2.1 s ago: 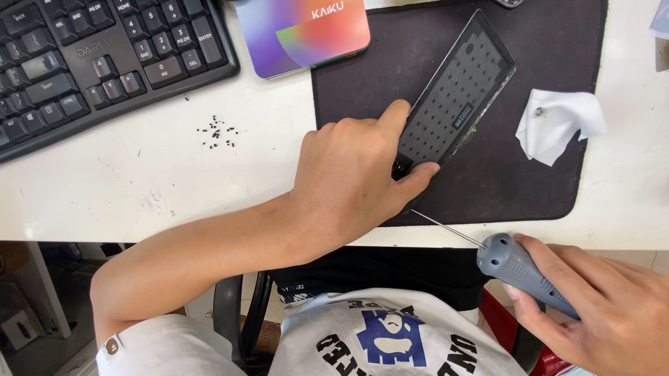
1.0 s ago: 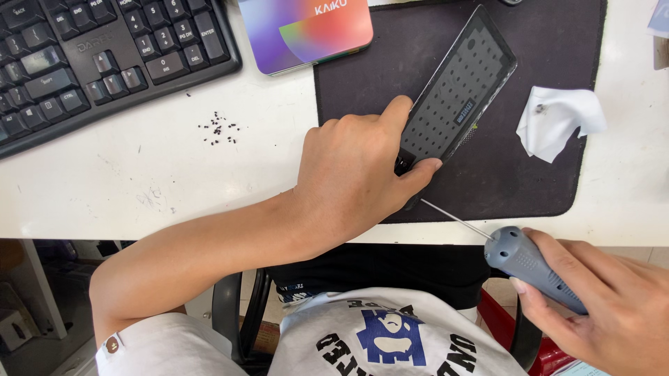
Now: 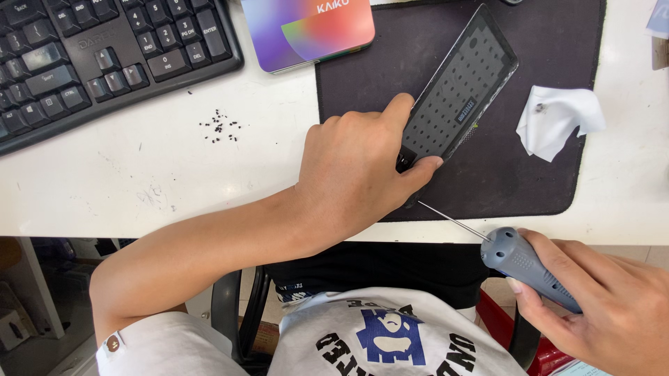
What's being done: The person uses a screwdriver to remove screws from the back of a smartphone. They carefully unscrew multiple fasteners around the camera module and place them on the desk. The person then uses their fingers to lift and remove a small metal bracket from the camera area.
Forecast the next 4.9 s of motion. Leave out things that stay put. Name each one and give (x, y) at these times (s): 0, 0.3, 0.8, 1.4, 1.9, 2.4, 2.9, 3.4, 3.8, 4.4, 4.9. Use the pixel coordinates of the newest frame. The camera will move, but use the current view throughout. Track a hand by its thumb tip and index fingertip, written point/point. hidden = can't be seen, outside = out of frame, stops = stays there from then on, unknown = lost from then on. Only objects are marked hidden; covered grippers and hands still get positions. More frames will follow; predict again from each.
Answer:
gray electric screwdriver: (530, 267) (527, 270) (530, 267) (530, 264) (531, 264) (545, 252) stops
right hand: (524, 290)/(533, 236) (524, 291)/(531, 237) (519, 286)/(534, 234) (518, 284)/(535, 232) (520, 286)/(535, 235) (530, 267)/(546, 223) stops

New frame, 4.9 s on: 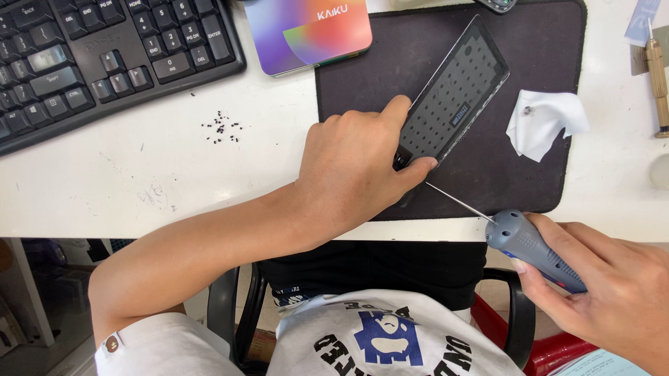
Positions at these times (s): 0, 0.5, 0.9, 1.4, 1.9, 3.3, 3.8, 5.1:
gray electric screwdriver: (534, 250) (532, 252) (532, 252) (531, 251) (532, 250) (559, 266) (496, 292) (493, 263)
left hand: (426, 163)/(394, 138) (426, 163)/(395, 140) (428, 163)/(394, 137) (426, 164)/(394, 137) (427, 163)/(394, 138) (425, 181)/(395, 105) (456, 303)/(460, 292) (268, 190)/(274, 186)
right hand: (522, 269)/(534, 224) (523, 273)/(534, 226) (520, 272)/(535, 227) (519, 272)/(534, 225) (521, 269)/(536, 223) (548, 276)/(569, 231) (497, 314)/(492, 269) (495, 281)/(486, 240)

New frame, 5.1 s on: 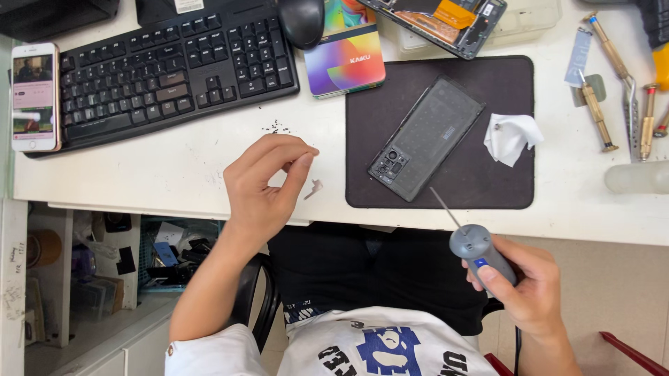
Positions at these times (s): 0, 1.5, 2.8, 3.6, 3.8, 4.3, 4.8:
dark smartphone with dotted back: (428, 138) (428, 138) (436, 125) stops
gray electric screwdriver: (480, 254) (503, 239) (524, 253) (522, 263) stops
left hand: (306, 155)/(310, 151) (262, 126)/(270, 108) (434, 158)/(402, 133) (432, 160)/(404, 135) stops
right hand: (482, 268)/(474, 236) (501, 246)/(493, 223) (518, 269)/(524, 228) (518, 282)/(523, 238) (513, 285)/(519, 238) (520, 291)/(520, 243) (520, 290)/(521, 242)

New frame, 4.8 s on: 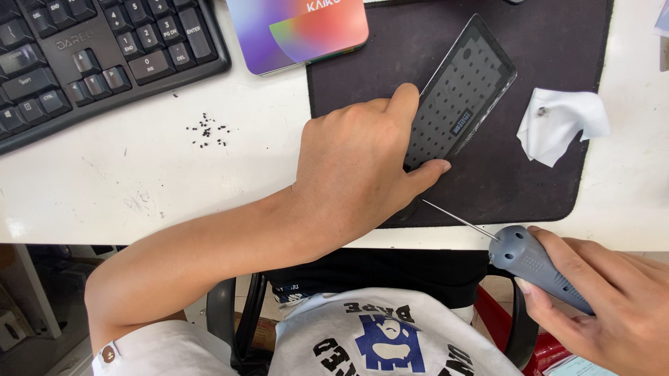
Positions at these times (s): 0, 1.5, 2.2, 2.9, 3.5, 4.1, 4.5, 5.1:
gray electric screwdriver: (537, 267) (536, 264) (539, 259) (546, 256) (556, 245) stops
left hand: (438, 170)/(398, 139) (439, 170)/(399, 138) (438, 170)/(398, 138) (438, 170)/(398, 139) (441, 156)/(397, 140) stops
right hand: (533, 293)/(539, 236) (525, 289)/(535, 231) (525, 282)/(539, 229) (534, 272)/(546, 223) (540, 260)/(555, 213) (542, 263)/(557, 215) (540, 260)/(561, 212) (536, 261)/(557, 212)

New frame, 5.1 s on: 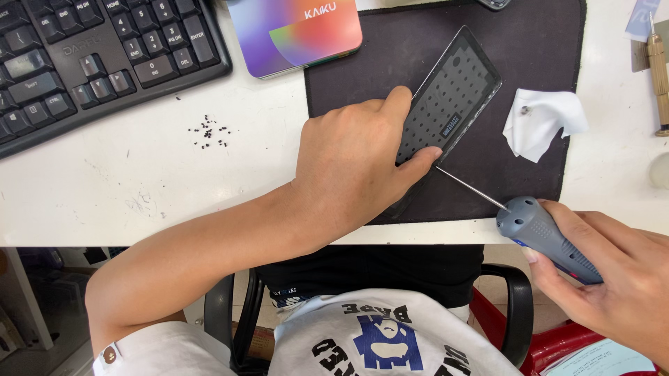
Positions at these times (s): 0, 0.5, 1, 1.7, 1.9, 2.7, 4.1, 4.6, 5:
dark smartphone with dotted back: (429, 125) (429, 124) (429, 126) (428, 124) (428, 124) (432, 143) (419, 159) (419, 159) (424, 151)
gray electric screwdriver: (546, 239) (545, 242) (542, 242) (521, 260) (521, 258) (565, 263) (526, 266) (525, 263) (536, 263)
left hand: (433, 155)/(393, 139) (433, 155)/(393, 137) (433, 155)/(393, 137) (434, 153)/(393, 135) (432, 153)/(391, 133) (423, 182)/(414, 108) (211, 165)/(188, 130) (219, 156)/(212, 135) (449, 183)/(382, 93)
right hand: (526, 255)/(543, 209) (528, 257)/(543, 209) (528, 257)/(541, 210) (511, 278)/(530, 235) (508, 276)/(527, 233) (556, 271)/(578, 235) (520, 279)/(522, 239) (518, 275)/(523, 235) (524, 275)/(542, 238)

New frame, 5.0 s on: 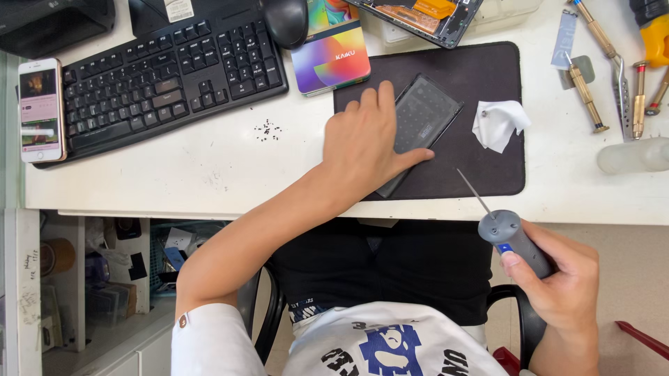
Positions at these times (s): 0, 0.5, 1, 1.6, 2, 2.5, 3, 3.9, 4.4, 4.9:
dark smartphone with dotted back: (409, 134) (414, 121) (408, 109) (393, 139) stops
gray electric screwdriver: (513, 241) (533, 240) (567, 227) (554, 221) (556, 219) (554, 223) (553, 224) stops
left hand: (430, 162)/(382, 99) (426, 125)/(412, 118) (410, 145)/(358, 66) (378, 149)/(359, 100) (385, 146)/(374, 101) stops
right hand: (505, 252)/(517, 220) (521, 246)/(536, 214) (555, 238)/(564, 203) (548, 240)/(551, 197) (547, 241)/(549, 193) (545, 246)/(548, 200) (542, 245)/(546, 201) stops

